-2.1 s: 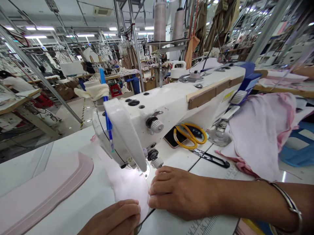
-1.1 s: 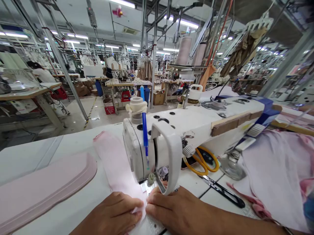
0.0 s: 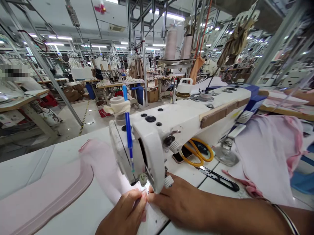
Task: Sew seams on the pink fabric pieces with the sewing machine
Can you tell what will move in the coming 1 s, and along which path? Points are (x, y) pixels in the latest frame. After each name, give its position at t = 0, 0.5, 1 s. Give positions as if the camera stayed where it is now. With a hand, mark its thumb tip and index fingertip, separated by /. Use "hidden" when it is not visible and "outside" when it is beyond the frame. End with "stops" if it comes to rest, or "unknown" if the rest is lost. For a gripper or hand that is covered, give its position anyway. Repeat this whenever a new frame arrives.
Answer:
right hand: (158, 204)/(151, 205) (156, 213)/(153, 209) (157, 206)/(151, 200)

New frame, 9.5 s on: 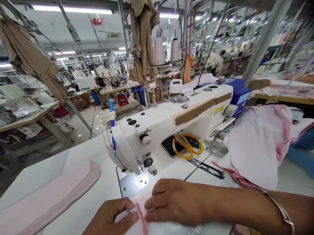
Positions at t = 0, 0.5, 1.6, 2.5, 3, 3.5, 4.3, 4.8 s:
pink fabric piece: (135, 222) (133, 222) (134, 223) hidden hidden (136, 218) (133, 219) (139, 215)
left hand: (141, 207)/(131, 223) (142, 199)/(131, 210) (145, 197)/(130, 207) unknown
right hand: (159, 219)/(147, 219) (157, 215)/(148, 215) (158, 209)/(149, 210) unknown

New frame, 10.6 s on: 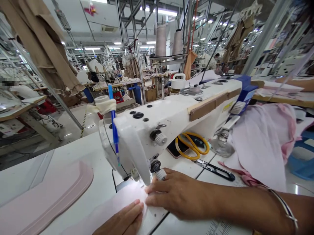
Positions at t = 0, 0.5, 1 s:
pink fabric piece: (110, 208) (97, 218) (106, 223)
right hand: (158, 203)/(147, 204) (158, 201)/(143, 197) (157, 195)/(148, 192)

